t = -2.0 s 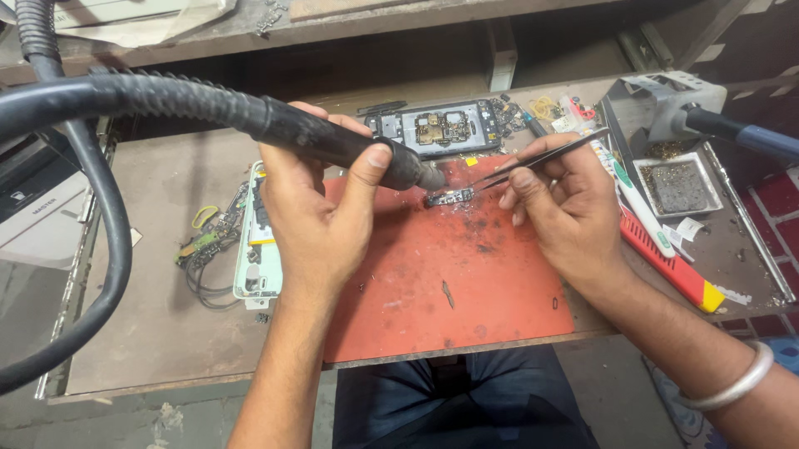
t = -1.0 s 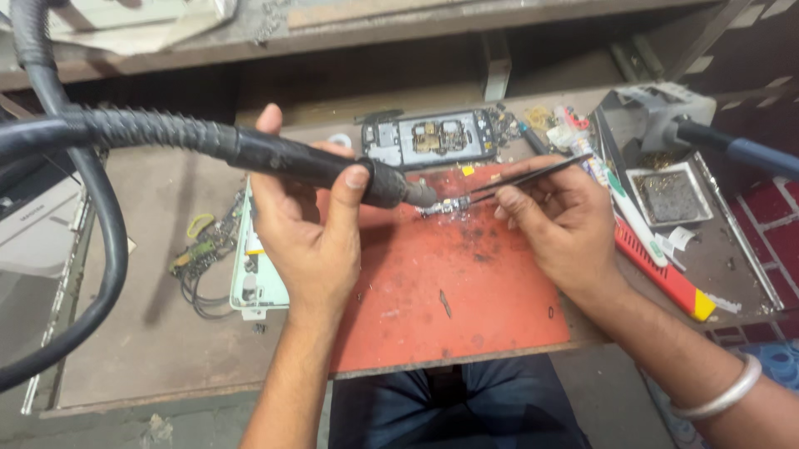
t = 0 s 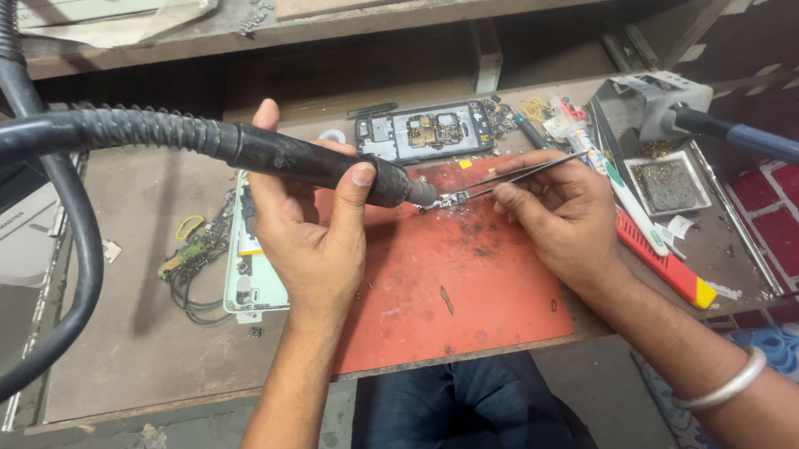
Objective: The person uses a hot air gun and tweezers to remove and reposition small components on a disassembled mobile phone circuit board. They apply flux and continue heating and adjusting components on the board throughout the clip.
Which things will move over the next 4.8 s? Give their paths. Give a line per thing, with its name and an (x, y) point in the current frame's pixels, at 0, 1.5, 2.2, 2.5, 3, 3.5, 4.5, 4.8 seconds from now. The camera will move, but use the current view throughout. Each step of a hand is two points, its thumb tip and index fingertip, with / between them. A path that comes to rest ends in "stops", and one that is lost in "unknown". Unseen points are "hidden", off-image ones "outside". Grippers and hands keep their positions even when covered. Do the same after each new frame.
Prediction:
left hand: (365, 169)/(276, 121) (368, 170)/(283, 122) (363, 171)/(282, 127) (365, 171)/(284, 128) (365, 170)/(284, 125) (360, 169)/(289, 128) stops

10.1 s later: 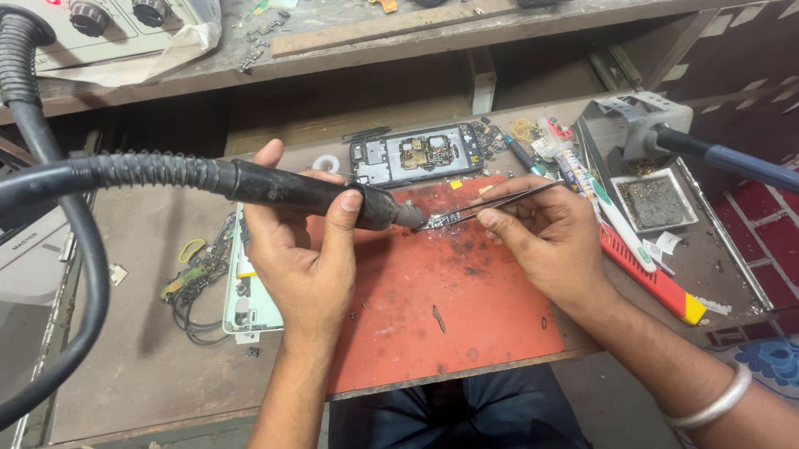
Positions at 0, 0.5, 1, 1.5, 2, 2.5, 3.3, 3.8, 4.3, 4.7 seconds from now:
black hot air gun: (317, 196) (325, 195) (327, 195) (312, 192) (316, 192) (311, 190) (290, 194) stops
metal tweezers: (507, 198) (509, 195) (509, 194) (548, 152) (499, 187) stops
flux syringe: (567, 160) (567, 160) (567, 160) (568, 158) (569, 157) (571, 155) (574, 56) (509, 147) (501, 158) (497, 162)
left hand: (352, 194)/(282, 152) (361, 198)/(288, 147) (363, 198)/(287, 145) (354, 192)/(275, 151) (357, 191)/(279, 148) (354, 190)/(277, 150) (326, 188)/(244, 155) (316, 189)/(239, 159) (324, 190)/(250, 156) (323, 192)/(250, 157)
right hand: (485, 216)/(487, 199) (490, 213)/(492, 196) (492, 211)/(494, 195) (527, 161)/(528, 147) (508, 192)/(511, 179) (590, 134)/(589, 122) (579, 73)/(586, 50) (517, 157)/(598, 58) (501, 171)/(558, 110) (497, 176)/(552, 120)

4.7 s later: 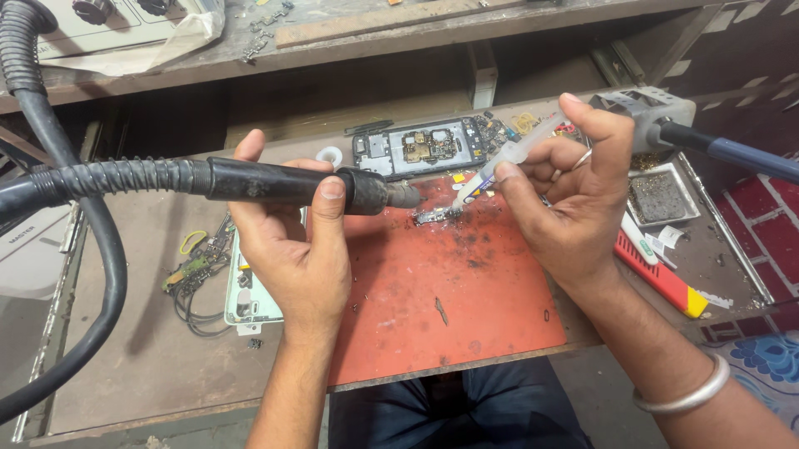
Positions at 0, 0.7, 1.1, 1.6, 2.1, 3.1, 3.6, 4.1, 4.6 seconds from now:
metal tweezers: (507, 180) (507, 180) (507, 180) (507, 180) (507, 180) (508, 148) (508, 176) (505, 187) (509, 192)
flux syringe: (508, 155) (502, 161) (498, 165) (533, 146) (564, 116) (556, 135) (551, 147) stops
right hand: (508, 169)/(566, 112) (498, 178)/(558, 123) (492, 185)/(546, 128) (528, 157)/(602, 90) (566, 131)/(569, 106) (531, 170)/(518, 143) (494, 188)/(492, 173) (494, 197)/(494, 186) (497, 201)/(497, 191)

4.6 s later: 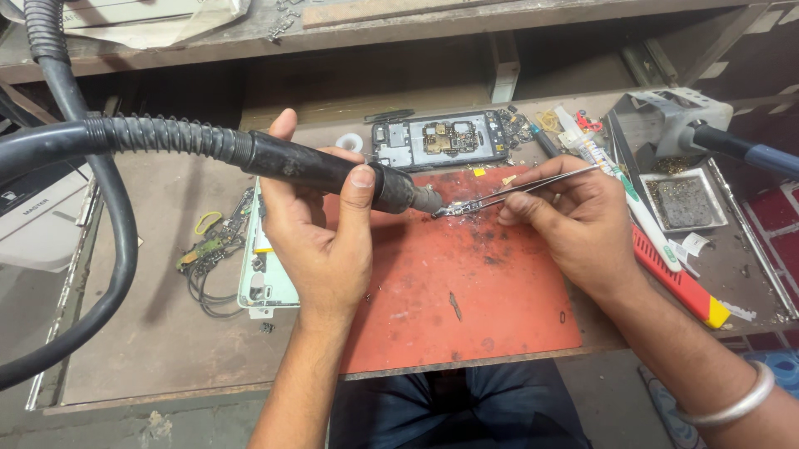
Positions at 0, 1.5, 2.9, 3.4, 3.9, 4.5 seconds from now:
black hot air gun: (331, 172) (339, 173) (347, 175) (357, 176) (354, 173) (349, 173)
left hand: (364, 171)/(295, 126) (368, 172)/(296, 120) (376, 172)/(304, 118) (389, 180)/(317, 116) (386, 177)/(312, 120) (377, 174)/(305, 119)

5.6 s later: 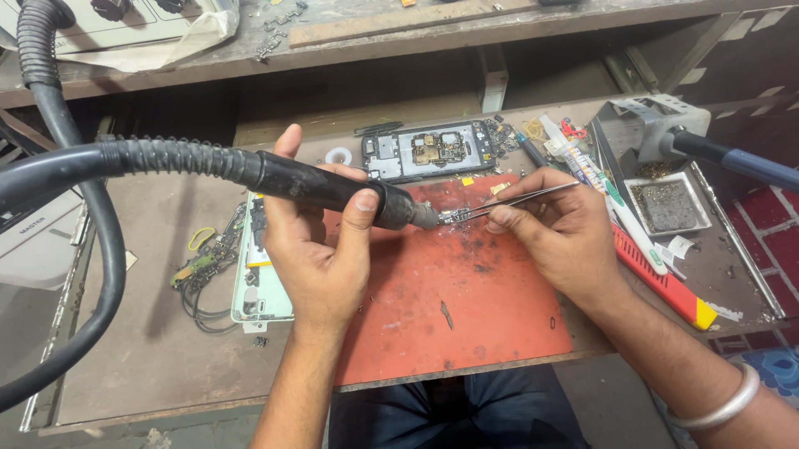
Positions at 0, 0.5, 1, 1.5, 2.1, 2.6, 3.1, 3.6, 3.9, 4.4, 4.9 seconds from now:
black hot air gun: (337, 191) (354, 192) (355, 192) (355, 190) (346, 188) (345, 189) (354, 191) (346, 189) (346, 191) (349, 192) (355, 192)
left hand: (368, 192)/(294, 136) (388, 197)/(302, 128) (392, 198)/(299, 129) (390, 197)/(297, 127) (377, 191)/(288, 131) (377, 192)/(286, 128) (390, 199)/(297, 129) (377, 194)/(285, 129) (380, 195)/(289, 132) (383, 198)/(291, 131) (389, 198)/(297, 129)

